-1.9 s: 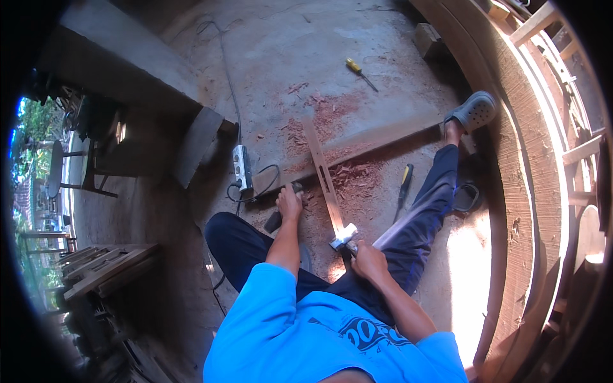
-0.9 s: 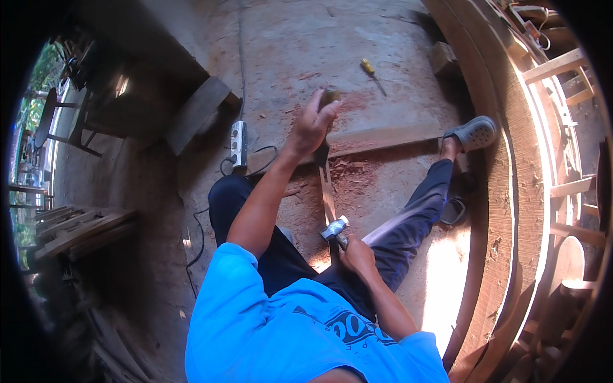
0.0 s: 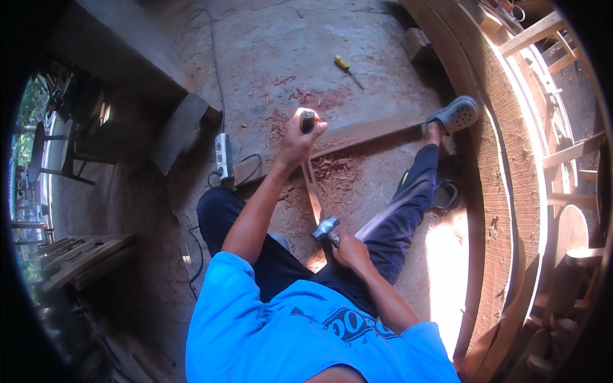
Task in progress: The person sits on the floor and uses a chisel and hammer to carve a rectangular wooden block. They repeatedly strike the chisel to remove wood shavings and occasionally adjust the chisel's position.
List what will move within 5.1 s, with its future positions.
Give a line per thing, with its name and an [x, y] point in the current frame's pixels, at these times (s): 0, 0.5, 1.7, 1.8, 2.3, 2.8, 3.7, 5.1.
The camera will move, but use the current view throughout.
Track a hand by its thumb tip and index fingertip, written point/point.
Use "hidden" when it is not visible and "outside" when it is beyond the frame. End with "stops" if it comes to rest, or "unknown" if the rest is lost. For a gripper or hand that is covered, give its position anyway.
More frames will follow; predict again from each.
steel hammer with wooden handle: [329, 232] [358, 191] [315, 147] [326, 145] [333, 161] [357, 137] [357, 148] [319, 165]
wide chisel with dark green handle: [306, 124] [305, 135] [292, 126] [291, 125] [301, 166] [305, 157] [305, 145] hidden
left hand: [326, 124]/[317, 124] [324, 140]/[313, 140] [316, 140]/[313, 136] [311, 126]/[309, 130] [318, 172]/[315, 163] [321, 160]/[318, 156] [320, 147]/[315, 146] [327, 173]/[326, 158]
right hand: [336, 249]/[342, 240] [359, 217]/[364, 204] [330, 175]/[335, 160] [338, 177]/[342, 157] [328, 182]/[337, 161] [360, 178]/[363, 146] [361, 184]/[364, 159] [332, 183]/[338, 169]

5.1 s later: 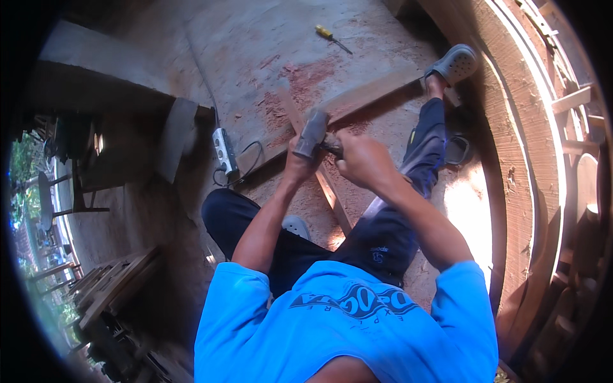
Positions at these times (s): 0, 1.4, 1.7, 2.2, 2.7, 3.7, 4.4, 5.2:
steel hammer with wooden handle: [315, 137] [319, 127] [384, 84] [308, 108] [311, 125] [364, 139] [324, 87] [296, 116]
wide chisel with dark green handle: hidden [298, 130] [297, 117] [278, 100] [278, 104] [278, 113] [283, 126] [287, 132]
left hand: [328, 142]/[324, 128] [314, 122]/[310, 123] [318, 119]/[306, 119] [298, 96]/[296, 97] [322, 134]/[315, 130] [300, 105]/[292, 111] [298, 117]/[292, 120] [309, 116]/[303, 116]
right hand: [332, 153]/[336, 137] [344, 151]/[346, 139] [377, 132]/[374, 93] [334, 136]/[329, 116] [323, 145]/[322, 130] [361, 171]/[366, 162] [324, 137]/[322, 105] [319, 133]/[322, 122]

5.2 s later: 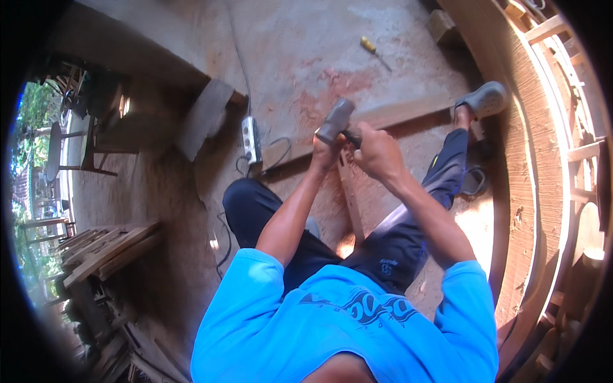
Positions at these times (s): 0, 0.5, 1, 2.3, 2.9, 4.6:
steel hammer with wooden handle: [338, 124] [391, 87] [335, 103] [324, 120] [360, 118] [382, 183]
wide chisel with dark green handle: [323, 138] [324, 141] hidden [336, 139] [321, 110] [305, 193]
left hand: [346, 127]/[341, 125] [340, 134]/[336, 129] [339, 116]/[338, 104] [353, 139]/[349, 129] [337, 107]/[334, 107] [326, 159]/[309, 158]
right hand: [357, 145]/[361, 136] [371, 134]/[369, 93] [359, 133]/[354, 116] [347, 139]/[347, 123] [378, 151]/[373, 128] [423, 180]/[425, 179]

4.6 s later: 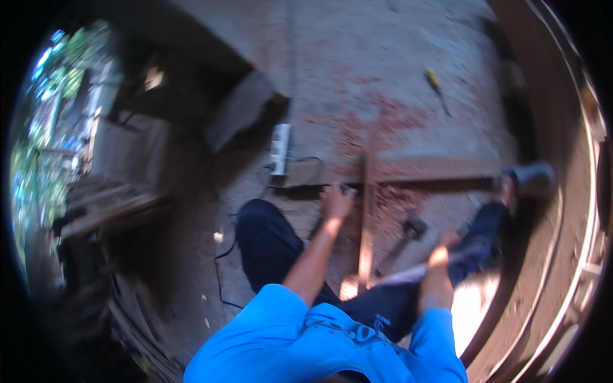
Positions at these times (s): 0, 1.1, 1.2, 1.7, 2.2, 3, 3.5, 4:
black and yellow handled screwdriver: hidden [438, 197] [429, 200] [422, 209] [408, 206] [369, 230] [368, 230] [383, 163]
left hand: [354, 191]/[337, 185] [377, 175]/[362, 163] [367, 166]/[357, 157] [359, 165]/[346, 156] [360, 170]/[349, 158] [363, 179]/[354, 164] [364, 189]/[354, 172] [325, 125]/[321, 123]
right hand: [443, 235]/[445, 234] [468, 198]/[462, 187] [463, 204]/[454, 199] [437, 211]/[437, 201] [410, 208]/[418, 203] [365, 234]/[360, 220] [356, 223]/[359, 221] [368, 157]/[371, 159]

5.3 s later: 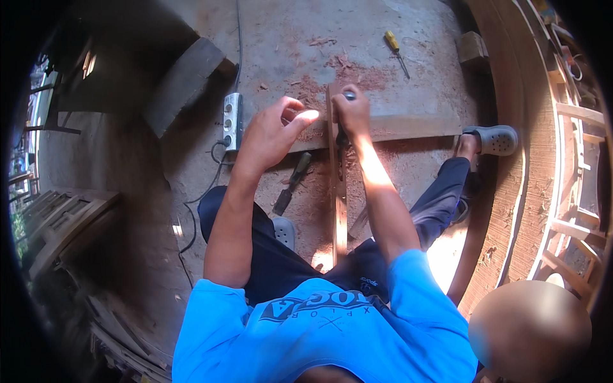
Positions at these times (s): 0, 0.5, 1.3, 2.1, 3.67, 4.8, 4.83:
black and yellow handled screwdriver: [349, 98] [345, 102] [382, 117] [343, 105] [369, 105] [342, 105] [341, 104]
left hand: [315, 116]/[303, 110] [319, 123]/[307, 115] [320, 129]/[305, 121] [322, 142]/[309, 130] [328, 140]/[316, 125] [327, 155]/[314, 139] [326, 154]/[314, 138]
right hand: [333, 92]/[335, 96] [334, 93]/[336, 107] [360, 108]/[367, 109] [327, 108]/[335, 110] [346, 104]/[352, 112] [328, 98]/[331, 108] [329, 99]/[332, 109]

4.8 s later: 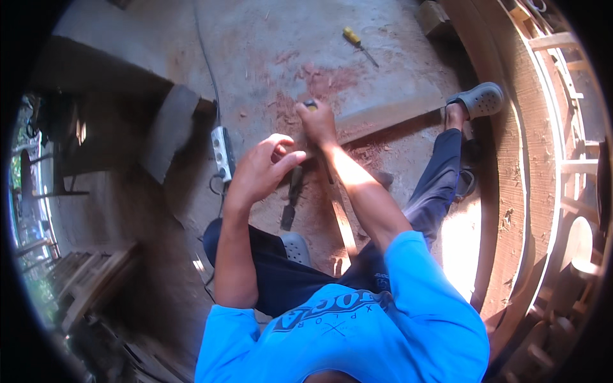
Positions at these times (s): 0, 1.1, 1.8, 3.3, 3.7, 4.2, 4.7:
black and yellow handled screwdriver: [312, 108] [324, 106] [330, 121] [324, 123] [326, 131] [331, 135] [374, 123]
left hand: [302, 158]/[290, 146] [296, 151]/[285, 141] [303, 152]/[290, 141] [294, 153]/[282, 143] [295, 154]/[283, 143] [301, 156]/[287, 144] [307, 150]/[296, 134]
right hand: [299, 107]/[305, 116] [307, 104]/[314, 112] [312, 93]/[317, 102] [305, 123]/[314, 131] [304, 124]/[314, 132] [309, 123]/[318, 129] [360, 95]/[362, 108]

